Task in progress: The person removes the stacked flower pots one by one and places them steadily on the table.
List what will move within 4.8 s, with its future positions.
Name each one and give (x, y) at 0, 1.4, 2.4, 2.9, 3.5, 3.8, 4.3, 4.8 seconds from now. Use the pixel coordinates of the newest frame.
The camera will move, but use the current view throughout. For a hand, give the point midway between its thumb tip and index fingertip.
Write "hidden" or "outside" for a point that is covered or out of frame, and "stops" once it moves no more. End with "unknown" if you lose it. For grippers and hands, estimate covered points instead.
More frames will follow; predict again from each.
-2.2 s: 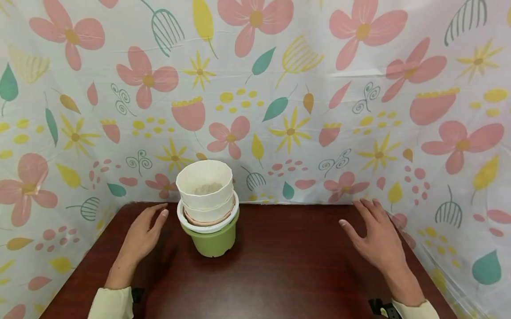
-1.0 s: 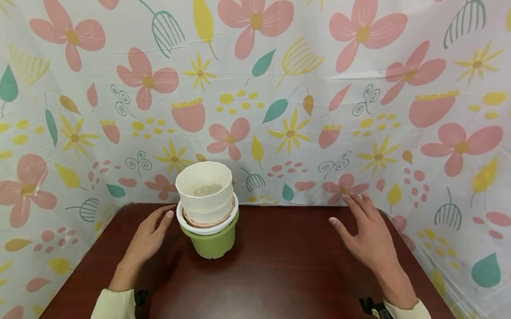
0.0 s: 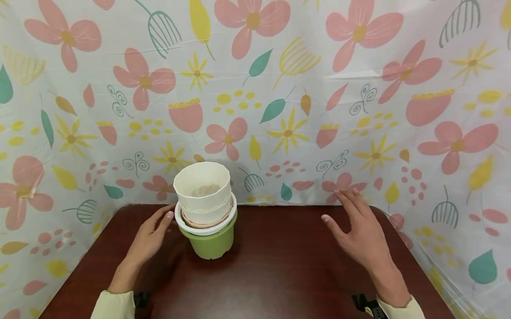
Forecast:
right hand: (337, 207) (315, 199) (302, 195) (294, 196) (286, 194) (279, 194) (273, 193) (264, 193)

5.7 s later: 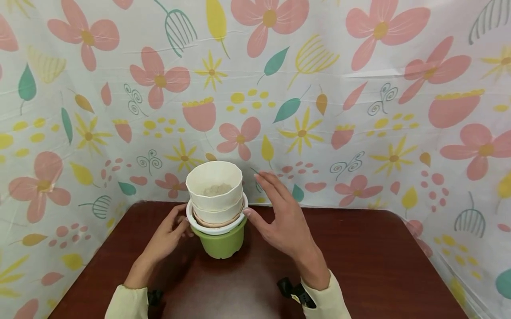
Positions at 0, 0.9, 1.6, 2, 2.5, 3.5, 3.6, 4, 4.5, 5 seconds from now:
right hand: (258, 194) (246, 196) (240, 195) (235, 196) stops

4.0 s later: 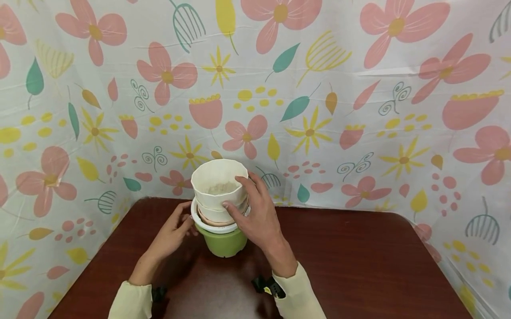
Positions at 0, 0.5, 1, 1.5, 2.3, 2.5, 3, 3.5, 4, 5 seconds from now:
white faceted plastic flower pot: (220, 185) (220, 184) (220, 184) (220, 183) (221, 180) (222, 179) (223, 176) (225, 173) (229, 170) (237, 167)
right hand: (238, 192) (238, 194) (238, 195) (239, 197) (242, 194) (241, 194) (243, 192) (246, 191) (249, 189) (256, 188)

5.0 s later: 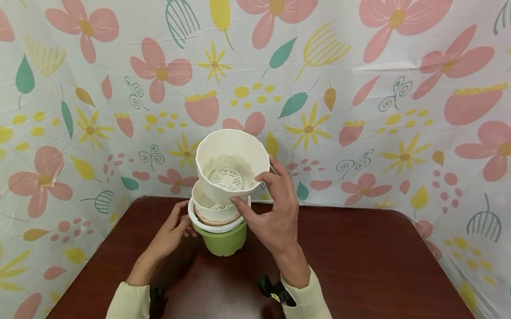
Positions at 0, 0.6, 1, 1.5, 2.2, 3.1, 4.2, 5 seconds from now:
white faceted plastic flower pot: (232, 166) (241, 165) (247, 165) (251, 164) (259, 165) (269, 168) (276, 174) (285, 179)
right hand: (253, 187) (261, 188) (266, 187) (271, 187) (280, 188) (289, 190) (293, 195) (303, 199)

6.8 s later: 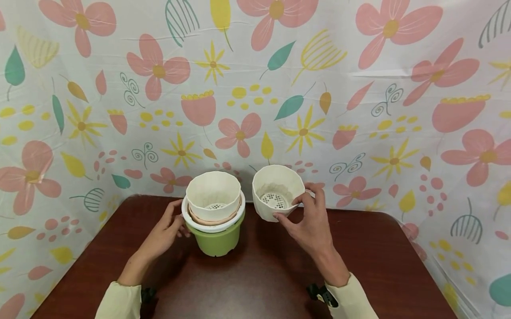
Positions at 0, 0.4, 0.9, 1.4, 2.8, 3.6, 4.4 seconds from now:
white faceted plastic flower pot: (278, 193) (277, 196) (277, 199) (276, 203) (278, 209) stops
right hand: (294, 210) (295, 213) (294, 216) (293, 218) stops

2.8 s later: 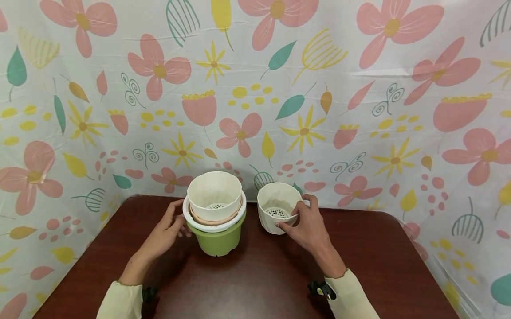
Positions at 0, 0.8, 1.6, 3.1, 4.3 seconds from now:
right hand: (295, 222) (296, 221) (296, 220) (296, 212) (296, 205)

